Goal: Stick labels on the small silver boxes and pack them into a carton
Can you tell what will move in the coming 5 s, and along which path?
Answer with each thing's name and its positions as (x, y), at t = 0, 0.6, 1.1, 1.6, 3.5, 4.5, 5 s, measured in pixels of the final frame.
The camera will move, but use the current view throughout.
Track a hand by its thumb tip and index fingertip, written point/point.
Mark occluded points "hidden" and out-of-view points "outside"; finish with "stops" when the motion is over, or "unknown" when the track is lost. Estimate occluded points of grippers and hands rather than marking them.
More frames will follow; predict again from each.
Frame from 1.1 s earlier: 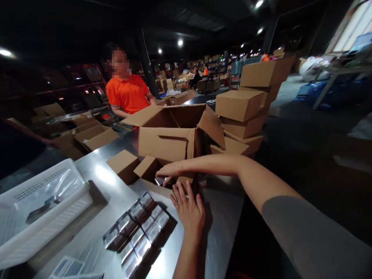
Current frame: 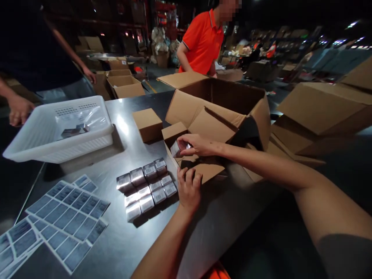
small silver box: hidden hidden hidden (187, 153) (210, 193) (199, 200) (237, 190)
left hand: (195, 177)/(201, 174) (198, 179)/(203, 175) (196, 179)/(203, 175) (195, 179)/(202, 176) (210, 197)/(203, 182) (206, 204)/(202, 195) unknown
right hand: (179, 154)/(180, 148) (181, 155)/(172, 147) (178, 145)/(173, 143) (190, 158)/(184, 150) (217, 201)/(209, 188) (204, 211)/(199, 192) (236, 198)/(247, 192)

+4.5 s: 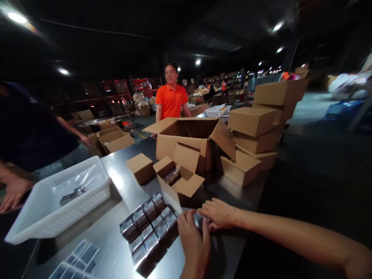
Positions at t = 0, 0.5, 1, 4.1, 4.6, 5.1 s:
small silver box: (199, 220) (215, 193) (169, 171) hidden hidden hidden
right hand: (208, 232)/(199, 214) (215, 200)/(222, 192) (169, 175)/(169, 172) (195, 180)/(198, 179) unknown

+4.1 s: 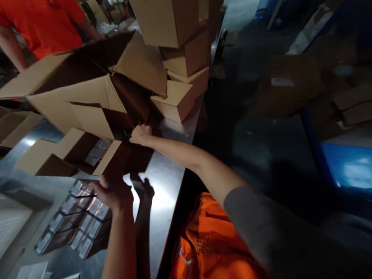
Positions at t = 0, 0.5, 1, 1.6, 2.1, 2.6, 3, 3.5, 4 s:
small silver box: hidden hidden (103, 178) (25, 208) (28, 207) (13, 221) (26, 221) (40, 214) hidden
small silver box: hidden hidden (127, 179) (68, 186) (64, 175) outside outside outside (34, 173)
left hand: (90, 180)/(112, 174) (128, 160)/(135, 156) (105, 182)/(111, 174) (4, 216)/(43, 201) (9, 222)/(59, 198) outside/(21, 208) outside/(43, 203) outside/(44, 203) unknown

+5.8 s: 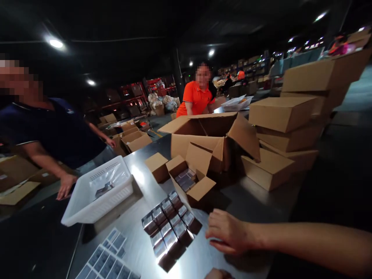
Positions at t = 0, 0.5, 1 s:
small silver box: (216, 240) (187, 209) (148, 217)
right hand: (210, 240)/(207, 236) (181, 213)/(177, 209) (151, 233)/(145, 211)

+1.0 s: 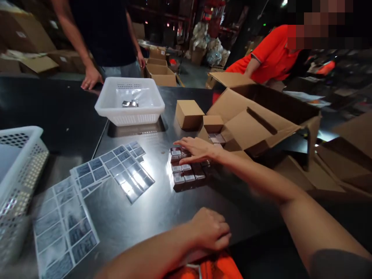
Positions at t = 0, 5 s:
right hand: (178, 164)/(174, 145) (144, 214)/(153, 196)

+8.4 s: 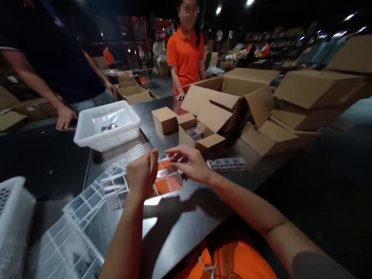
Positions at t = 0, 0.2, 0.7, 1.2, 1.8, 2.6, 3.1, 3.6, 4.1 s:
glossy label sheet: (148, 183) (151, 180) (165, 195) (157, 192) (173, 203) (172, 191) (172, 186) (159, 183) (160, 181)
small silver box: (212, 165) (212, 165) (212, 165) (212, 166) (194, 167) (179, 161) (174, 162) (160, 150) (162, 154)
left hand: (153, 149)/(153, 161) (158, 151)/(157, 154) (167, 155)/(164, 161) (165, 155)/(162, 166) (191, 177)/(185, 151) (185, 167)/(177, 151) (184, 164)/(174, 151) (164, 155)/(155, 142) (168, 155)/(157, 142)
right hand: (171, 161)/(165, 151) (173, 166)/(168, 153) (177, 170)/(176, 168) (214, 172)/(209, 157) (202, 174)/(225, 136) (186, 171)/(203, 133) (211, 146)/(210, 144) (170, 134)/(170, 128) (166, 146)/(170, 127)

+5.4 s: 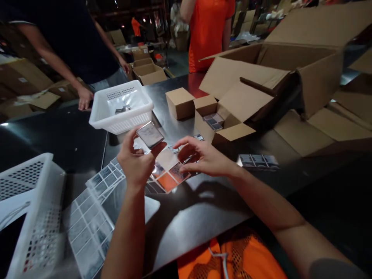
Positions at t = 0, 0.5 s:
right hand: (178, 171)/(174, 150) (181, 173)/(174, 168)

